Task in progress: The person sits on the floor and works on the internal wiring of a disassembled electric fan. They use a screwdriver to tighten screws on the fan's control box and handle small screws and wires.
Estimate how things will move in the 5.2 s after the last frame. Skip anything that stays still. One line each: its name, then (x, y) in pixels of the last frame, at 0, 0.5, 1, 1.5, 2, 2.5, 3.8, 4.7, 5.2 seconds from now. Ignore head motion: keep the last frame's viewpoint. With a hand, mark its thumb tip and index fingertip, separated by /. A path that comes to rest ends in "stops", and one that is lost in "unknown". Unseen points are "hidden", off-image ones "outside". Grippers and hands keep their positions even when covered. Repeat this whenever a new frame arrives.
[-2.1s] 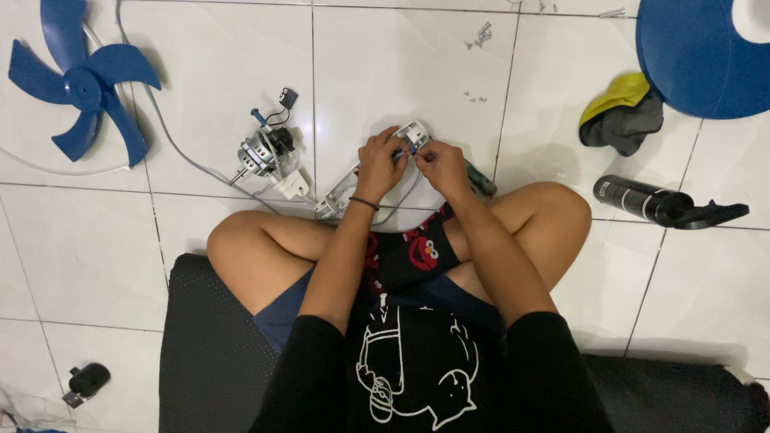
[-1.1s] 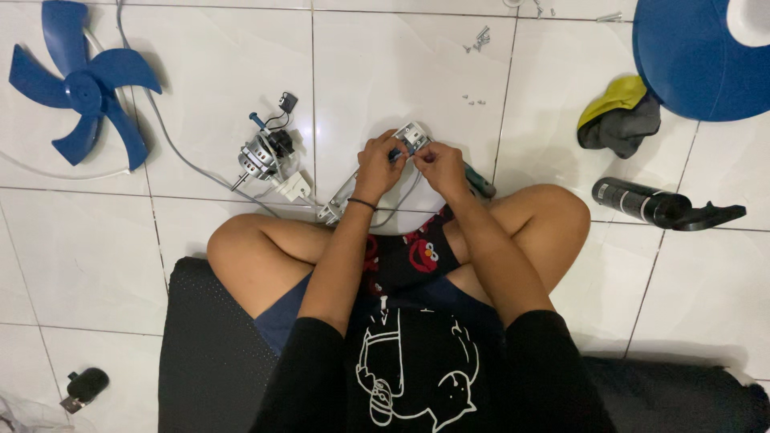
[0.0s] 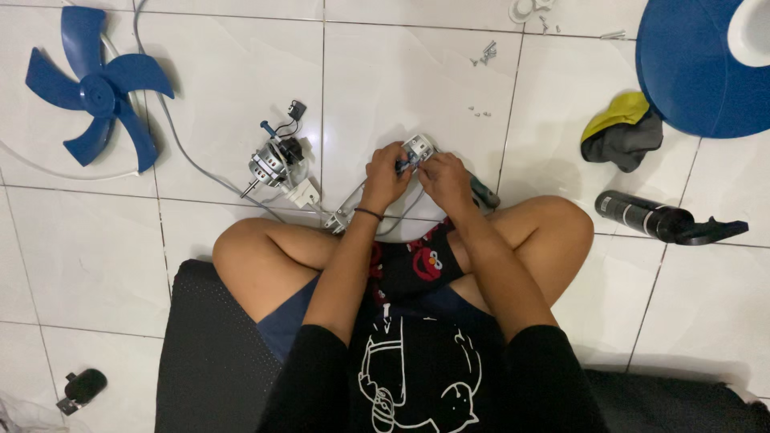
left hand: (410, 169)/(403, 153) (405, 174)/(400, 150) (408, 164)/(405, 146) (409, 156)/(406, 139) (415, 167)/(413, 156) (416, 164)/(411, 156) (401, 165)/(391, 139) (390, 188)/(385, 151) (398, 189)/(391, 164)
right hand: (420, 173)/(421, 165) (421, 170)/(425, 155) (420, 166)/(425, 152) (421, 163)/(427, 156) (423, 166)/(426, 157) (422, 164)/(425, 158) (418, 165)/(429, 145) (414, 169)/(412, 163) (420, 174)/(410, 168)

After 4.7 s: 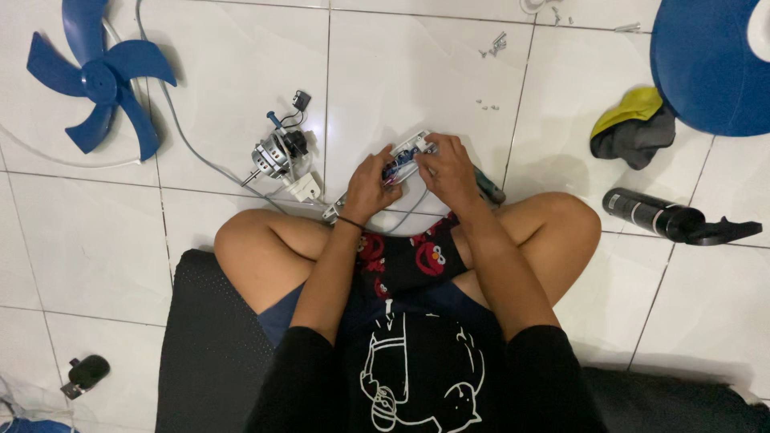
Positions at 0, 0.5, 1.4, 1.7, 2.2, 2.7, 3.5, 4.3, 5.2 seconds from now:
white fan control box with wiring: (379, 178) (382, 177) (384, 176) (382, 175) (380, 175) (381, 176) (394, 175) stops
left hand: (394, 184)/(391, 146) (403, 185)/(396, 160) (415, 162)/(398, 149) (413, 159)/(398, 145) (410, 164)/(401, 143) (410, 163)/(401, 146) (421, 180)/(410, 141) (420, 175)/(403, 137) (419, 178)/(401, 140)
right hand: (420, 165)/(418, 159) (426, 171)/(416, 164) (429, 161)/(437, 156) (427, 161)/(435, 156) (425, 161)/(427, 150) (426, 161)/(426, 150) (522, 112)/(523, 102) (511, 110)/(513, 104) (509, 114)/(510, 99)

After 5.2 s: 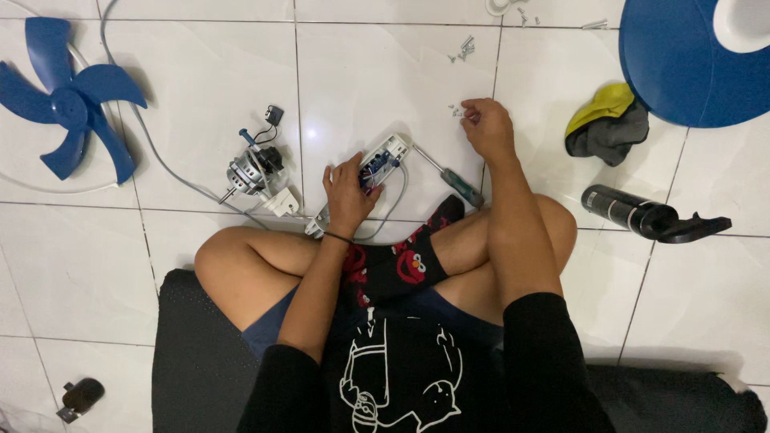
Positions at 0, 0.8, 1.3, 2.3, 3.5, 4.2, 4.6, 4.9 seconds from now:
green-handled screwdriver: (449, 176) (449, 176) (449, 176) (439, 230) (431, 240) (430, 199) (423, 194) (421, 192)
left hand: (381, 190)/(360, 154) (390, 208)/(381, 189) (397, 219)/(404, 220) (390, 206)/(399, 203) (393, 216)/(399, 214) (390, 194)/(371, 157) (385, 189)/(372, 157) (385, 190)/(372, 156)
right hand: (466, 121)/(466, 106) (442, 163)/(446, 159) (399, 225)/(403, 218) (460, 247)/(462, 226) (449, 256)/(449, 235) (440, 210)/(445, 198) (432, 205)/(437, 191) (429, 204)/(434, 190)

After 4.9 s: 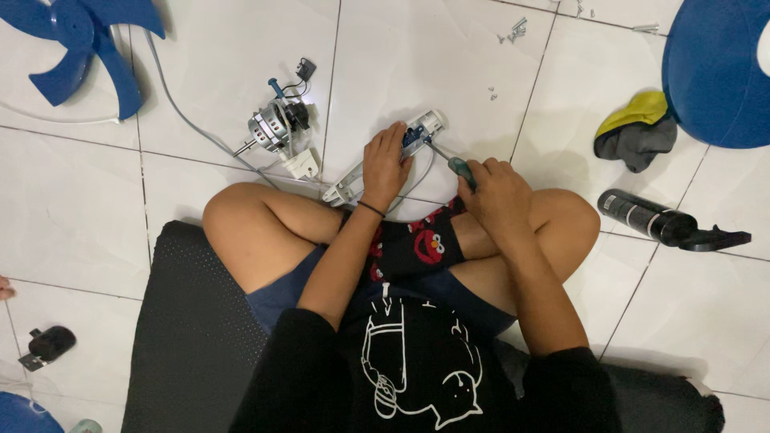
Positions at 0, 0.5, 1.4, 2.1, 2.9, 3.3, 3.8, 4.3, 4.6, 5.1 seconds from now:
green-handled screwdriver: (457, 165) (463, 157) (443, 165) (439, 159) (440, 160) (441, 160) (444, 160) (440, 159) stops
left hand: (408, 161)/(403, 123) (409, 161)/(404, 124) (409, 160)/(404, 124) (407, 159)/(400, 123) (407, 158)/(401, 122) (416, 146)/(421, 115) (417, 146)/(419, 137) (416, 141)/(422, 130) stops
right hand: (462, 178)/(470, 164) (474, 168)/(477, 154) (445, 178)/(462, 177) (451, 178)/(460, 161) (444, 178)/(461, 163) (454, 171)/(457, 163) (450, 175)/(455, 168) (441, 172)/(454, 171) (454, 180)/(458, 163) (453, 175)/(453, 164)

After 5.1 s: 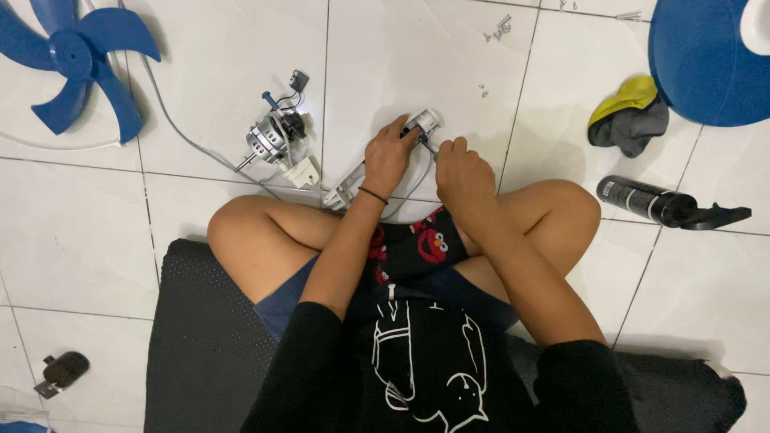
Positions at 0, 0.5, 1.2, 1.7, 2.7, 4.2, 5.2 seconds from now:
green-handled screwdriver: (436, 155) (434, 155) (438, 155) (436, 152) (456, 151) (436, 156) (436, 146)

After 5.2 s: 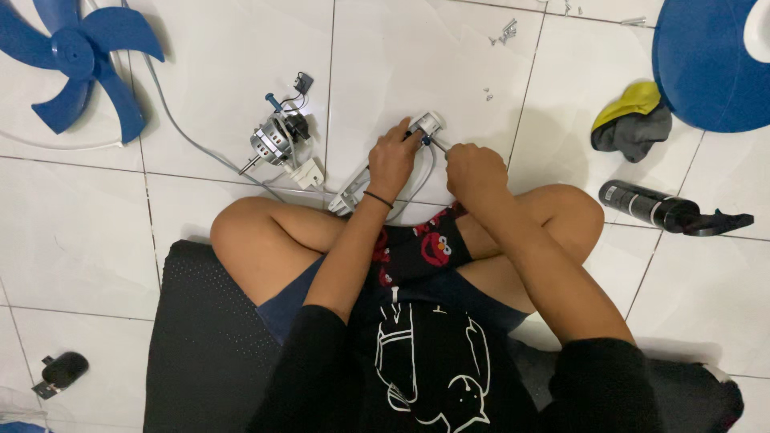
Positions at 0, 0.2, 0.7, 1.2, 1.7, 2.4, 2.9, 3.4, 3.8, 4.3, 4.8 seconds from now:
white fan control box with wiring: (385, 164) (385, 164) (384, 164) (392, 163) (391, 174) (397, 203) (394, 155) (390, 140) (391, 140) (391, 139) (399, 131)
silver fan motor: (277, 138) (277, 138) (277, 138) (277, 138) (277, 138) (306, 190) (296, 152) (296, 113) (302, 114) (295, 118) (290, 121)
green-handled screwdriver: (446, 153) (452, 157) (441, 150) (508, 144) (480, 154) stops
left hand: (416, 144)/(419, 135) (416, 144)/(418, 134) (414, 147)/(419, 135) (399, 164)/(387, 127) (369, 214)/(358, 181) (349, 226)/(357, 193) (353, 178)/(323, 161) (397, 170)/(387, 142) (400, 167)/(388, 142) (397, 167)/(388, 148) (417, 174)/(430, 156)
right hand: (455, 168)/(461, 167) (454, 168)/(466, 163) (452, 170)/(455, 163) (505, 157)/(521, 136) (489, 168)/(492, 152) (443, 214)/(434, 175) (432, 197)/(444, 160) (430, 193)/(447, 159) (426, 197)/(440, 160) (423, 201)/(437, 156) (429, 191)/(442, 152)

